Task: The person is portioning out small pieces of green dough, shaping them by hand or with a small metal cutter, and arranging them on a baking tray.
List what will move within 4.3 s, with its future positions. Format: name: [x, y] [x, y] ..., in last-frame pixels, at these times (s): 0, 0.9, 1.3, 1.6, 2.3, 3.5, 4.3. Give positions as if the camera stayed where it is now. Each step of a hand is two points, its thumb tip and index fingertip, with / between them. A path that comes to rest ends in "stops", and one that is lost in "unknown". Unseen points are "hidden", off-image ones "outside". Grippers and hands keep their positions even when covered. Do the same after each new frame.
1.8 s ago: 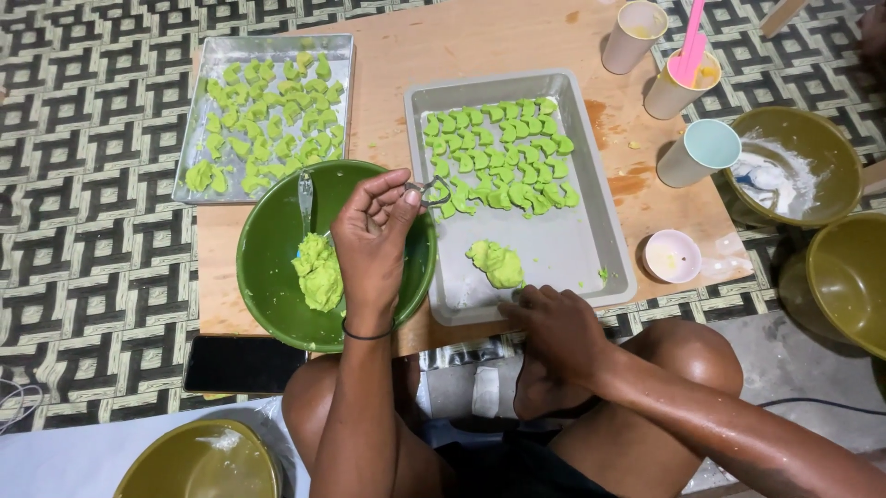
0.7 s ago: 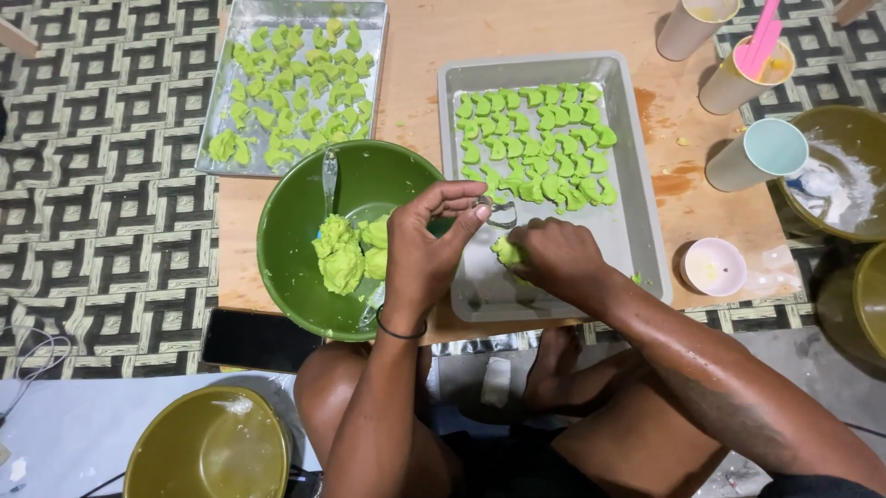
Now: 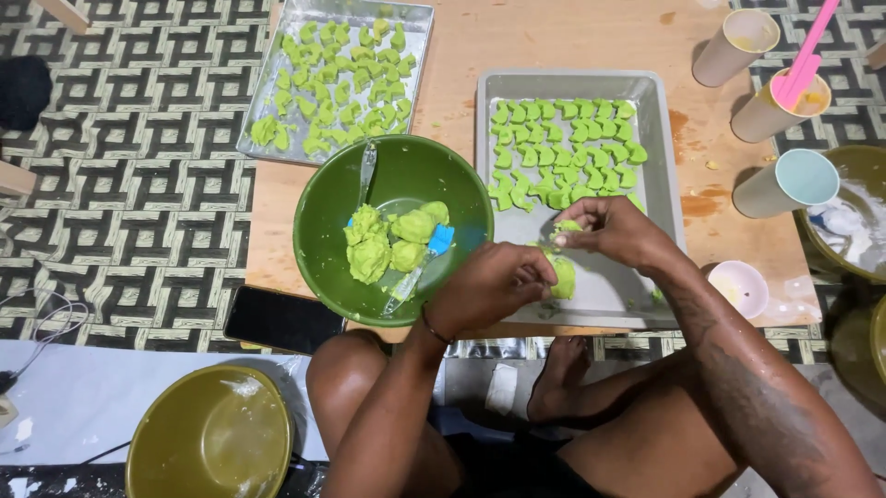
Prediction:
palm-sized portion of green dough: [566, 230] [571, 224] [568, 222] [566, 225] [543, 231] [472, 232] [476, 227]
left hand: [542, 294]/[552, 285] [525, 265]/[528, 265] [517, 273]/[519, 268] [511, 273]/[513, 262] [472, 180]/[515, 169] [415, 181]/[475, 155] [485, 189]/[475, 164]
right hand: [563, 244]/[562, 226] [583, 222]/[570, 205] [580, 224]/[567, 211] [579, 226]/[567, 212] [535, 245]/[561, 195] [482, 303]/[487, 231] [490, 290]/[495, 221]

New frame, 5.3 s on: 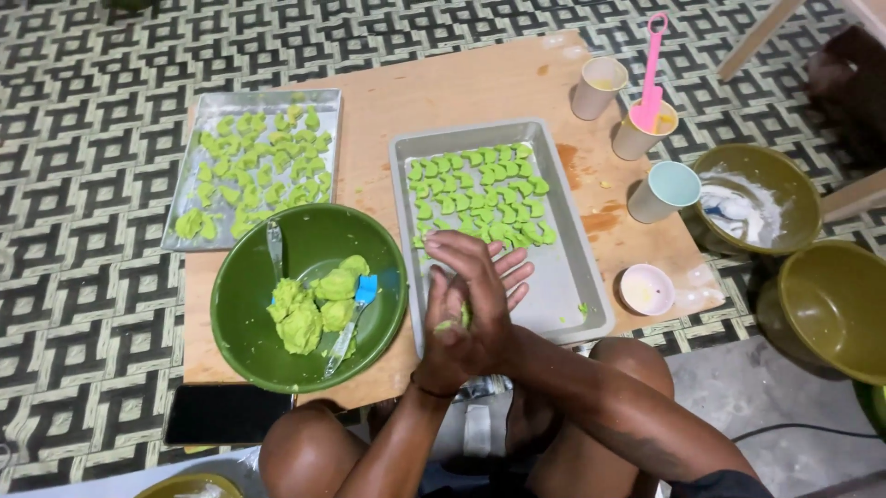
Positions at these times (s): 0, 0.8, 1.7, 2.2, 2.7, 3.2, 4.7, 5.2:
palm-sized portion of green dough: [462, 315] [471, 316] [471, 316] [467, 311] [475, 317] [464, 323] [456, 320] [379, 303]
left hand: [429, 268]/[490, 243] [413, 264]/[487, 233] [415, 263]/[476, 230] [407, 264]/[468, 233] [410, 265]/[468, 244] [410, 267]/[453, 241] [396, 262]/[447, 254] [304, 257]/[385, 206]
right hand: [454, 310]/[447, 233] [484, 306]/[448, 226] [496, 287]/[470, 215] [521, 271]/[479, 207] [526, 242]/[471, 205] [476, 277]/[436, 246] [479, 283]/[431, 252] [487, 273]/[476, 260]

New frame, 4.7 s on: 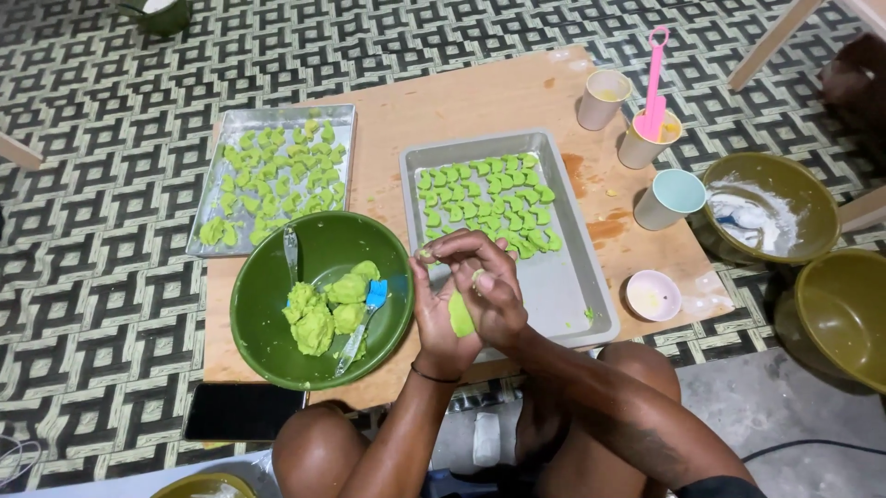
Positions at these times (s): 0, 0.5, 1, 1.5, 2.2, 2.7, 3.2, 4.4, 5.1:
palm-sized portion of green dough: [460, 315] [387, 298] [398, 305] [399, 303] [398, 299] [409, 298] [419, 301] [478, 314] [464, 301]
small pinch of green dough: hidden hidden hidden hidden [473, 274] [475, 264] [420, 286] hidden hidden
left hand: [404, 260]/[453, 253] [317, 253]/[394, 206] [333, 256]/[417, 215] [340, 252]/[413, 216] [340, 253]/[401, 215] [353, 249]/[416, 213] [363, 250]/[435, 212] [447, 270]/[476, 234] [398, 255]/[469, 224]
right hand: [481, 278]/[436, 248] [492, 273]/[482, 261] [472, 303]/[473, 289] [479, 293]/[480, 290] [485, 266]/[479, 260] [481, 261]/[474, 252] [429, 296]/[427, 285] [538, 269]/[504, 194] [577, 210]/[520, 182]

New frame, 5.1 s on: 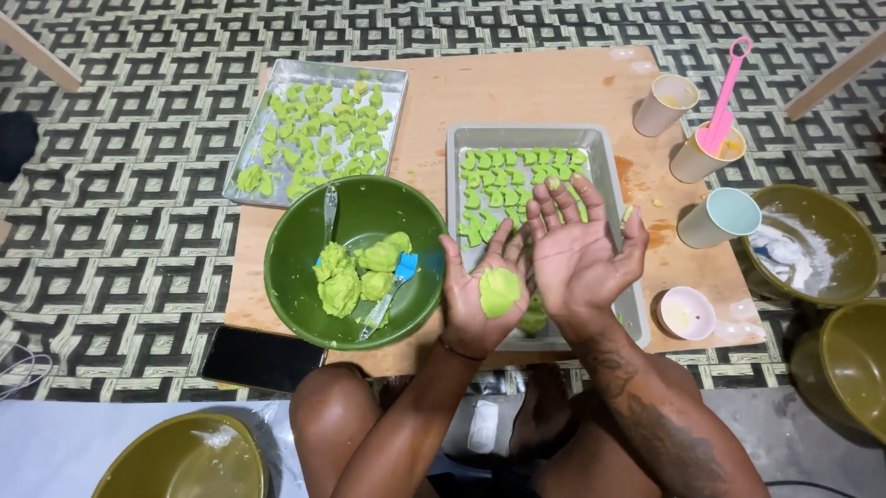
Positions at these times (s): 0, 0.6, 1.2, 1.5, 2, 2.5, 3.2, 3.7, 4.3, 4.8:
small metal crescent cutter: [484, 314] [484, 314] [484, 314] [484, 314] [484, 314] [484, 314] [482, 316] [491, 319] [490, 285] [477, 288]
lump of green dough: [533, 318] [533, 318] [533, 318] [533, 318] [533, 318] [517, 288] [475, 281] [475, 281] hidden hidden
palm-sized portion of green dough: [498, 292] [500, 303] [498, 285] [489, 274] [421, 270] [413, 275] [408, 278] [423, 279] [465, 280] [472, 286]
left hand: [440, 237]/[512, 215] [475, 242]/[513, 229] [458, 222]/[515, 212] [451, 215]/[503, 201] [367, 211]/[432, 182] [365, 216]/[423, 193] [357, 222]/[417, 197] [362, 221]/[449, 187] [418, 219]/[501, 195] [430, 225]/[516, 206]
right hand: [638, 215]/[579, 178] [554, 241]/[517, 198] [584, 235]/[544, 190] [588, 233]/[547, 189] [519, 283]/[513, 236] [519, 312]/[512, 278] [497, 321]/[485, 318] [504, 319]/[496, 309] [499, 286]/[501, 268] [491, 287]/[482, 274]

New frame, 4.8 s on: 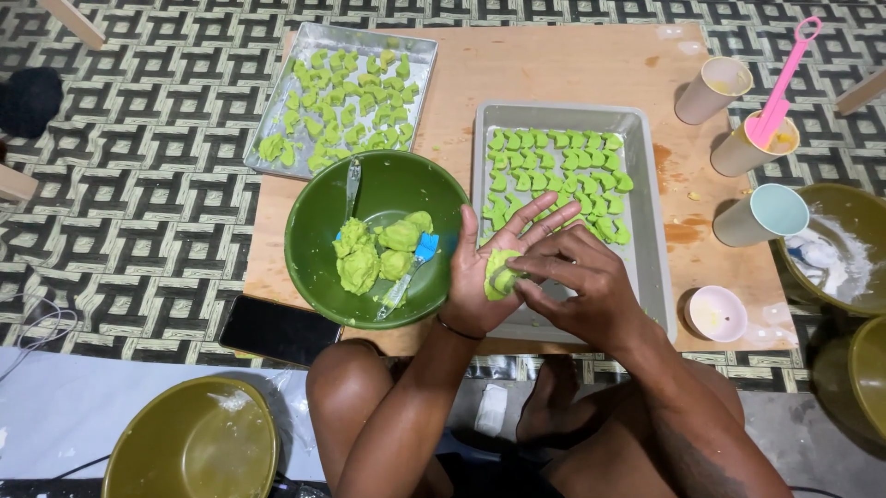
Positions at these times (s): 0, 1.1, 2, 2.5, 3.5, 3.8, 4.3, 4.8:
small metal crescent cutter: [504, 277] [504, 273] [500, 271] [502, 273] [511, 280] [516, 283] [519, 288] [513, 280]
palm-sized portion of green dough: [498, 274] [499, 270] [495, 269] [498, 271] [511, 278] [513, 284] [516, 288] [513, 280]
left hand: [458, 209]/[550, 194] [453, 206]/[531, 190] [449, 206]/[522, 183] [447, 212]/[504, 185] [466, 209]/[537, 201] [482, 214]/[541, 213] [497, 218]/[543, 220] [478, 209]/[541, 193]
right hand: [519, 277]/[512, 263] [513, 285]/[509, 264] [505, 285]/[509, 253] [501, 280]/[529, 215] [543, 261]/[523, 223] [533, 268]/[513, 237] [542, 273]/[525, 263] [549, 267]/[537, 242]

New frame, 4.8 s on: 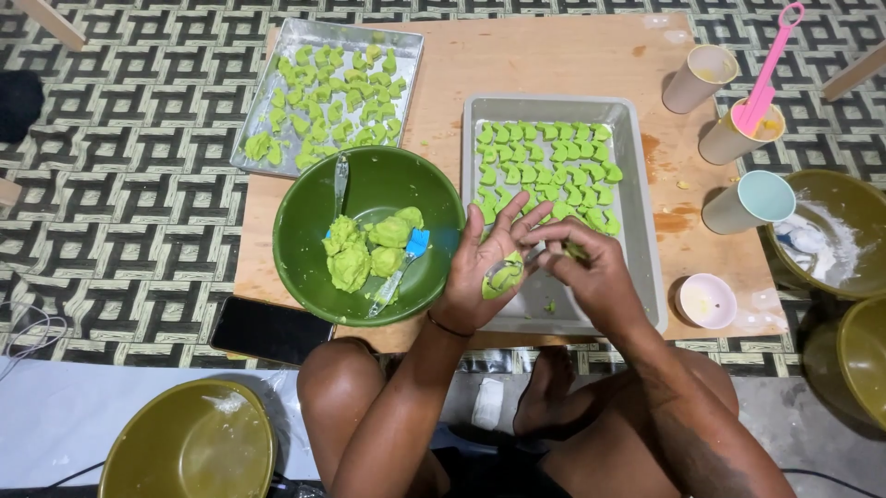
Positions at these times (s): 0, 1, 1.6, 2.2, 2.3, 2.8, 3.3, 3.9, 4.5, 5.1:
small metal crescent cutter: [503, 275] [502, 278] [504, 279] [491, 266] [489, 263] [484, 260] [480, 259] stops
palm-sized portion of green dough: [503, 275] [502, 283] [504, 283] [493, 270] [491, 267] [483, 267] [482, 264] stops
left hand: [465, 204]/[529, 186] [461, 205]/[544, 195] [468, 204]/[547, 198] [432, 201]/[518, 181] [427, 200]/[509, 178] [414, 212]/[482, 165] [409, 212]/[480, 165] [409, 217]/[469, 163] [422, 232]/[462, 161] [412, 225]/[462, 164]
right hand: [538, 261]/[526, 236] [540, 274]/[502, 256] [545, 266]/[519, 262] [528, 262]/[507, 244] [527, 267]/[506, 248] [495, 273]/[493, 263] [514, 271]/[508, 265] [495, 280]/[498, 269] [510, 288]/[485, 285] [514, 279]/[505, 287]

